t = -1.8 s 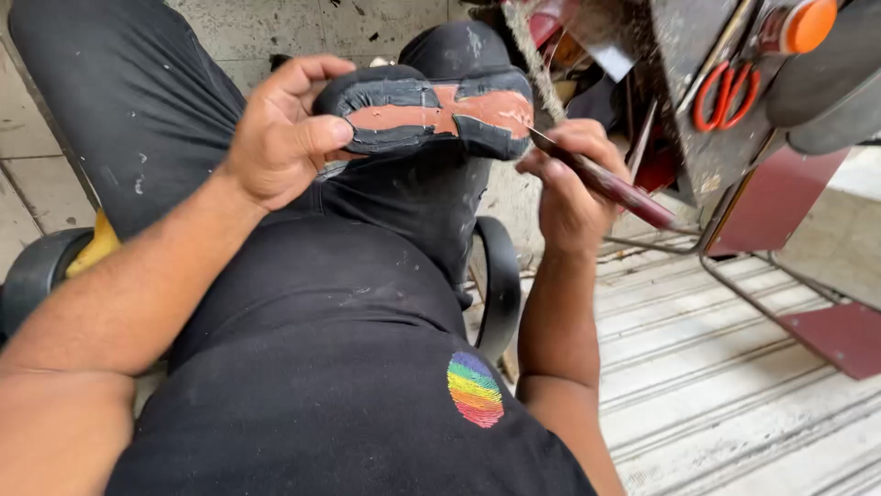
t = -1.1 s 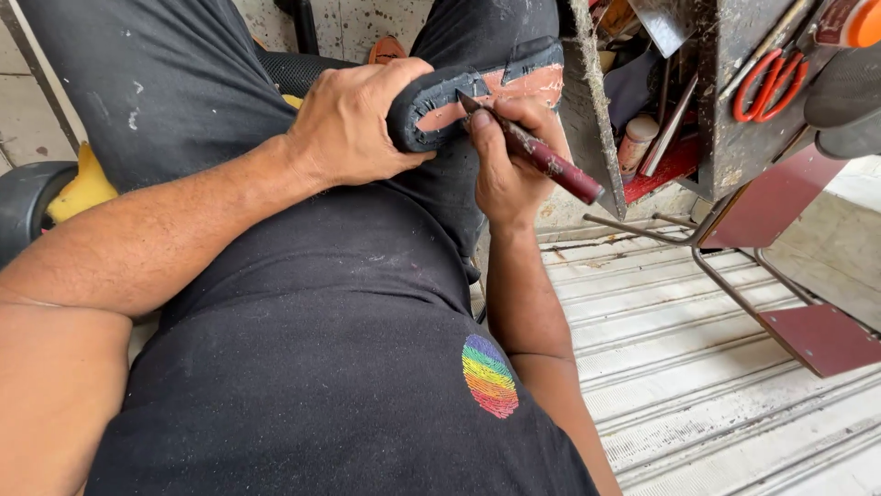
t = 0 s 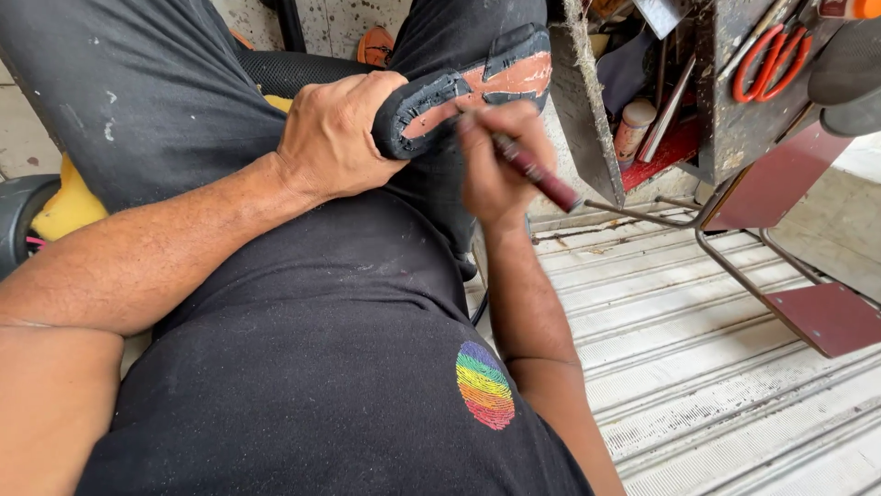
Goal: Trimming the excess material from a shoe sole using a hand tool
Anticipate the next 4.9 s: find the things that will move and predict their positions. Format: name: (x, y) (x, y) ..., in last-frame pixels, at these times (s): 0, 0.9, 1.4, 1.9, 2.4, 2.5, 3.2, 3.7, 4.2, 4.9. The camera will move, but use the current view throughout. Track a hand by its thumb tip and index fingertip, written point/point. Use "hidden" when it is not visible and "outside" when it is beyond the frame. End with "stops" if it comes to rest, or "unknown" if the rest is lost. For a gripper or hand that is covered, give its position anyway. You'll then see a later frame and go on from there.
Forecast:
black sandal with reddish-brown sole: (465, 91) (471, 86) (473, 83) (470, 81) (455, 96) (460, 90) (467, 82) (462, 82) (453, 77) (497, 115)
knife with maroon handle: (523, 161) (511, 167) (525, 141) (518, 150) (527, 119) (541, 108) (544, 98) (537, 96) (529, 95) (615, 113)
left hand: (427, 124)/(399, 101) (424, 129)/(403, 90) (423, 130)/(403, 96) (418, 132)/(400, 90) (440, 124)/(451, 86) (449, 118)/(459, 78) (466, 102)/(451, 76) (458, 105)/(443, 80) (440, 104)/(445, 75) (412, 104)/(456, 69)
right hand: (466, 116)/(481, 127) (468, 112)/(475, 129) (488, 92)/(498, 103) (472, 99)/(482, 118) (463, 92)/(477, 97) (487, 73)/(500, 80) (490, 72)/(507, 77) (484, 76)/(501, 80) (461, 75)/(485, 73) (565, 120)/(582, 103)

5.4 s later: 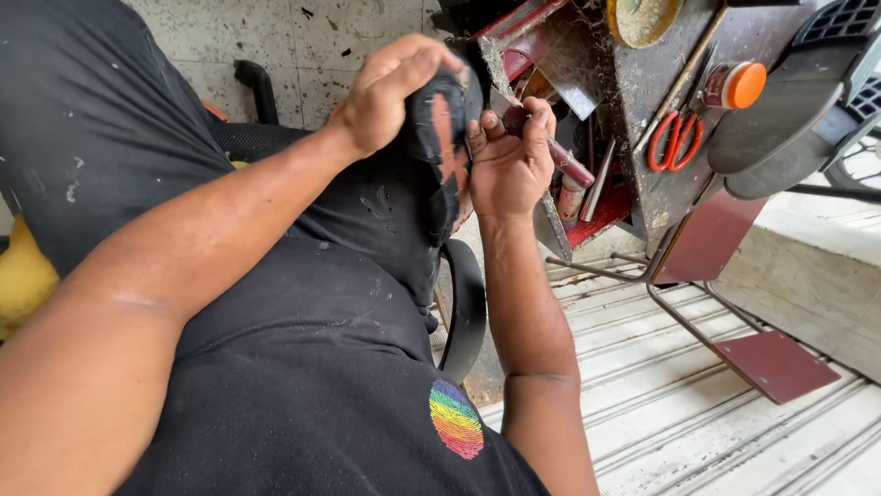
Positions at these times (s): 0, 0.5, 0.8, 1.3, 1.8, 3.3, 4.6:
black sandal with reddish-brown sole: (443, 149) (419, 175) (409, 187) (403, 191) (404, 192) (405, 180) (410, 187)
knife with maroon handle: (545, 141) (527, 152) (508, 144) (494, 152) (498, 140) (506, 128) (508, 130)
left hand: (436, 58)/(455, 72) (461, 24)/(462, 81) (450, 38)/(452, 89) (449, 45)/(446, 96) (446, 51)/(445, 95) (442, 36)/(439, 82) (443, 43)/(441, 87)
right hand: (539, 117)/(532, 106) (469, 131)/(493, 125) (446, 126)/(463, 125) (431, 132)/(447, 137) (432, 134)/(452, 134) (450, 102)/(472, 105) (448, 110)/(466, 109)

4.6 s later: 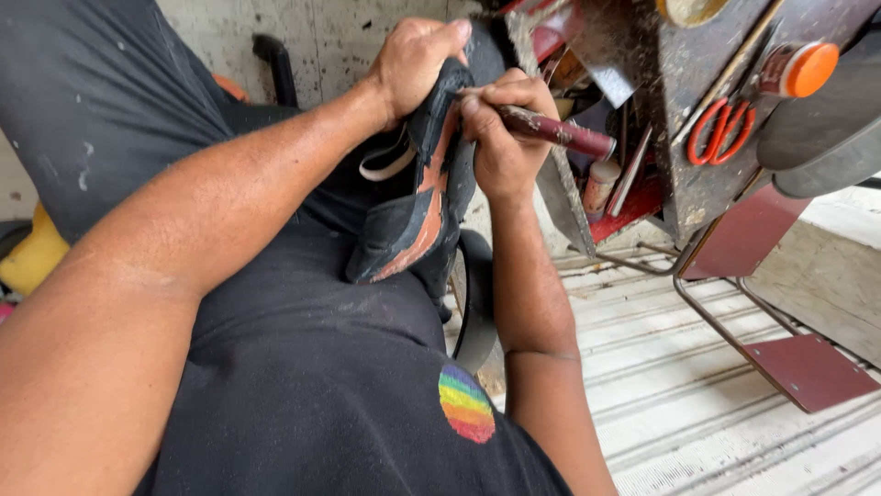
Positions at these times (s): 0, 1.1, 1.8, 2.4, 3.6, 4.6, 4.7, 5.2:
black sandal with reddish-brown sole: (427, 179) (442, 115) (421, 96) (418, 95) (428, 124) (423, 119) stops
knife with maroon handle: (534, 124) (540, 142) (491, 99) (493, 98) (496, 143) (489, 131) (478, 134) (480, 133)
left hand: (467, 22)/(463, 71) (425, 153)/(416, 55) (415, 138)/(420, 67) (421, 131)/(416, 70) (436, 146)/(417, 100) (446, 148)/(406, 100) (440, 153)/(406, 100) (435, 154)/(408, 94)
right hand: (468, 101)/(489, 100) (490, 119)/(504, 116) (418, 85)/(436, 87) (417, 96)/(439, 98) (431, 123)/(449, 124) (415, 139)/(440, 133) (413, 125)/(429, 125) (412, 127)/(436, 129)

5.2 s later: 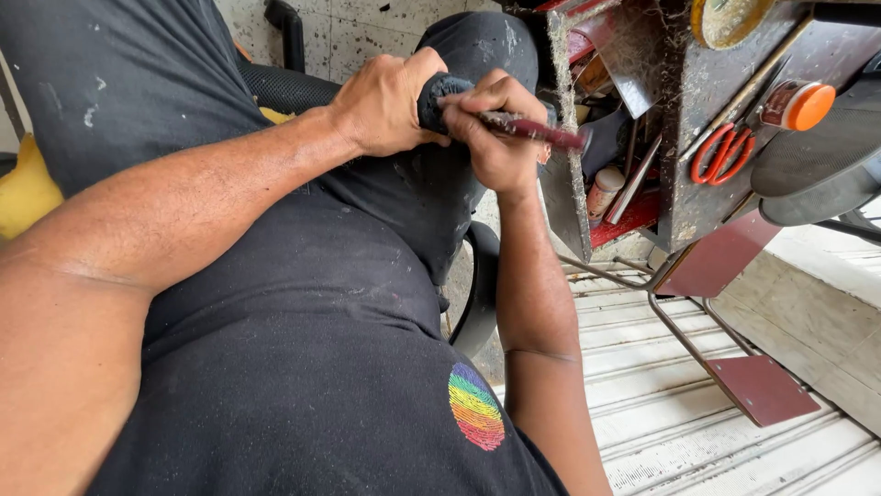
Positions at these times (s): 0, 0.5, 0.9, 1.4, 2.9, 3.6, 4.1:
black sandal with reddish-brown sole: (446, 102) (445, 96) (441, 97) (442, 98) (468, 110) (491, 129) (487, 129)
knife with maroon handle: (512, 124) (510, 117) (510, 118) (513, 112) (557, 105) (509, 193) (518, 173)
left hand: (455, 142)/(436, 79) (457, 139)/(434, 78) (448, 142)/(433, 75) (459, 142)/(434, 75) (449, 50)/(434, 59) (449, 155)/(449, 115) (456, 153)/(452, 119)
right hand: (444, 110)/(469, 114) (442, 110)/(464, 114) (442, 97)/(460, 101) (443, 101)/(463, 105) (510, 84)/(531, 78) (464, 153)/(475, 155) (469, 150)/(482, 147)

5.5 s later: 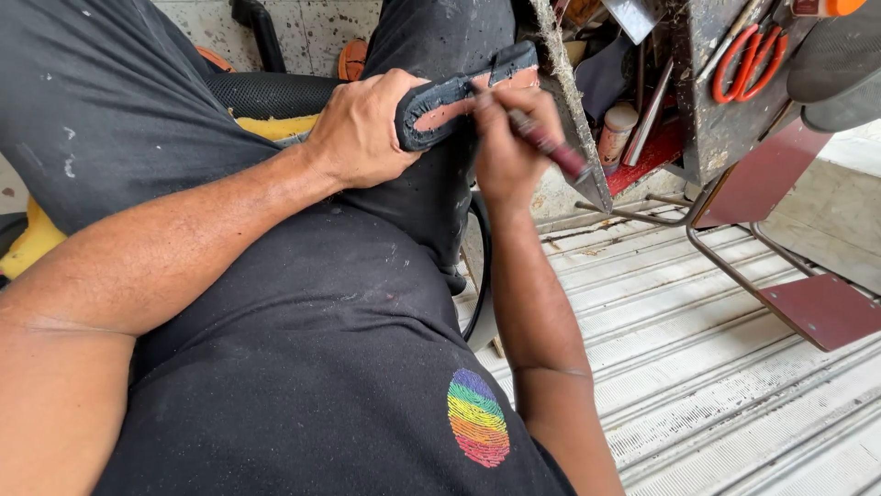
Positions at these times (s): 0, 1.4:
black sandal with reddish-brown sole: (468, 96) (440, 133)
knife with maroon handle: (531, 132) (556, 151)
left hand: (432, 132)/(424, 87) (478, 4)/(432, 20)
right hand: (486, 94)/(498, 99) (495, 134)/(515, 126)

